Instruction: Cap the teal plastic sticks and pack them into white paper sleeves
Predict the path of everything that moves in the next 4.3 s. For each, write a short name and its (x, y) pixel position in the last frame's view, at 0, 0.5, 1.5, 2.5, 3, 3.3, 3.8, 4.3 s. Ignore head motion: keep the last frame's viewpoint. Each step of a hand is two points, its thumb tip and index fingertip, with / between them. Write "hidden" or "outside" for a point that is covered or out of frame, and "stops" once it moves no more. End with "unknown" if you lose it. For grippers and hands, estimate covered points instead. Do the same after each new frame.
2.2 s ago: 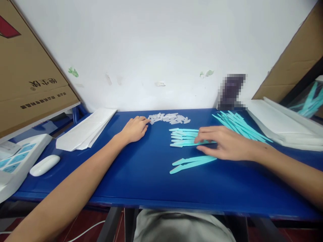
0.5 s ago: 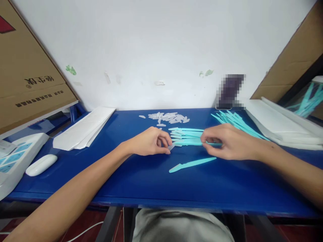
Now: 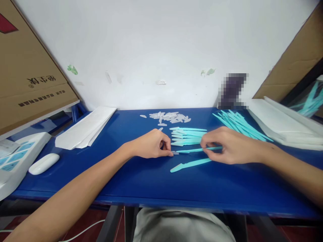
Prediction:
teal plastic stick: (199, 150) (197, 150) (190, 144) hidden hidden hidden hidden hidden
teal plastic stick: (194, 163) (194, 163) (194, 163) (195, 134) (195, 143) (195, 143) (197, 145) (195, 150)
small translucent cap: (175, 153) (175, 152) (176, 144) hidden hidden hidden hidden hidden
small translucent cap: hidden hidden (162, 133) (171, 150) (172, 149) (171, 150) (171, 150) (175, 152)
left hand: (175, 157)/(169, 157) (176, 155)/(171, 156) (158, 133)/(161, 133) (171, 154)/(165, 152) (172, 153)/(163, 152) (172, 154)/(163, 152) (172, 154)/(164, 153) (176, 155)/(166, 154)
right hand: (210, 152)/(211, 157) (210, 153)/(209, 157) (201, 160)/(202, 158) (202, 135)/(189, 132) (199, 142)/(190, 140) (200, 143)/(191, 144) (202, 146)/(195, 148) (197, 150)/(190, 152)

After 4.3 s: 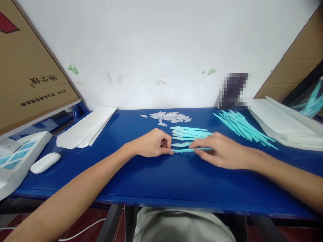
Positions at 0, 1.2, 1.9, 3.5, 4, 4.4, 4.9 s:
small translucent cap: (175, 151) (181, 149) hidden hidden hidden hidden hidden
bundle of capped teal sticks: (190, 134) (193, 137) (188, 135) (193, 131) (195, 119) (195, 147) (193, 168)
white paper sleeve: (87, 126) (87, 126) (87, 126) hidden (110, 121) (113, 156) (117, 165)
left hand: (176, 154)/(166, 154) (185, 155)/(185, 131) (173, 136)/(173, 118) unknown
right hand: (197, 150)/(190, 152) (199, 148)/(197, 135) (195, 143)/(197, 137) (185, 138)/(198, 142) (195, 122)/(201, 125) (194, 149)/(205, 153) (200, 162)/(201, 164)

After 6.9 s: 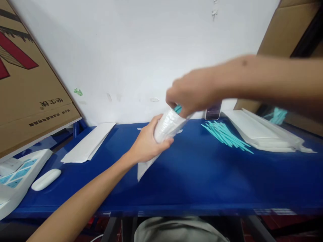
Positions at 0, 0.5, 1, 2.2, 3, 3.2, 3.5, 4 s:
white paper sleeve: (160, 138) (193, 117) (260, 89) (252, 127) (248, 129) stops
bunch of uncapped teal sticks: hidden hidden hidden hidden (222, 134) (221, 133) (213, 130) (172, 148)
left hand: (174, 142)/(169, 117) (203, 121)/(194, 108) (169, 119)/(167, 110) (116, 127)/(113, 125) (117, 129)/(116, 129) (118, 129)/(117, 129) (119, 128)/(120, 127) (142, 134)/(144, 131)
right hand: (170, 104)/(177, 101) (164, 68)/(191, 82) (285, 73)/(283, 93) (234, 128)/(242, 133) (213, 132)/(222, 136) (216, 128)/(222, 133) (206, 127)/(213, 133) (179, 152)/(182, 150)

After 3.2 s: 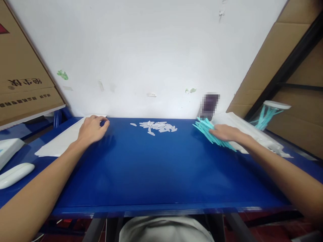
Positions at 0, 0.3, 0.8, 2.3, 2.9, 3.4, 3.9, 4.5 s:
bunch of uncapped teal sticks: (213, 134) (207, 131) (167, 146) (172, 155) (170, 157) (167, 158) (167, 158) (161, 157)
small bunch of teal sticks: hidden hidden hidden hidden hidden (177, 136) (198, 136) hidden
left hand: (108, 122)/(107, 122) (110, 121)/(110, 121) (136, 129)/(138, 126) (164, 158)/(169, 149) (163, 153)/(164, 153) (159, 141)/(163, 129) (155, 140)/(142, 150) (154, 167)/(163, 145)
right hand: (209, 129)/(214, 134) (200, 128)/(206, 134) (172, 151)/(176, 149) unknown

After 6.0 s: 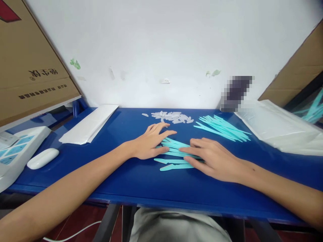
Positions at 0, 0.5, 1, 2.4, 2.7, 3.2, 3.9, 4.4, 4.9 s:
bunch of uncapped teal sticks: (178, 153) (180, 157) (181, 158) (181, 158) (180, 157) (179, 154) (182, 158) stops
teal plastic stick: hidden hidden hidden hidden hidden hidden (184, 141) (187, 140) (190, 138)
left hand: (171, 150)/(178, 134) (176, 156)/(182, 135) (167, 137)/(174, 130) (174, 142)/(174, 128) (165, 128)/(168, 126) (161, 127)/(165, 124) (160, 128)/(168, 127) (160, 127)/(162, 130) (166, 135)/(165, 135)
right hand: (185, 158)/(181, 154) (187, 157)/(183, 156) (189, 154)/(180, 146) (188, 153)/(180, 148) (188, 152)/(179, 146) (184, 167)/(179, 142) (191, 140)/(189, 139) (198, 143)/(198, 145) (201, 145)/(208, 150)

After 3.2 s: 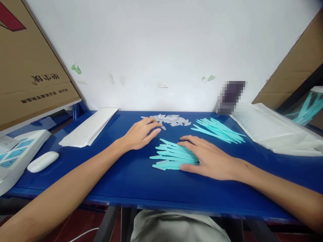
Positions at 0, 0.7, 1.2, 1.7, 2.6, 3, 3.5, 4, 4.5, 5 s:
teal plastic stick: hidden (182, 143) (184, 143) (188, 140) (184, 136) stops
small translucent cap: hidden hidden (160, 136) (163, 137) (162, 134) (162, 133) (163, 134) (165, 135) (166, 130) (166, 130)
left hand: (159, 130)/(163, 127) (159, 131)/(167, 130) (158, 130)/(161, 133) (165, 137)/(163, 138) (159, 134)/(160, 136) (159, 134)/(160, 135) (159, 134)/(160, 135) (162, 135)/(163, 136) (160, 130)/(160, 126) (156, 126)/(155, 132)
right hand: (181, 169)/(177, 145) (188, 142)/(187, 141) (195, 145)/(196, 147) (198, 147)/(205, 152) (197, 138)/(201, 142) (196, 137)/(197, 141) (196, 137)/(196, 140) (193, 136)/(193, 140) (196, 134)/(196, 130) (196, 149)/(196, 154)

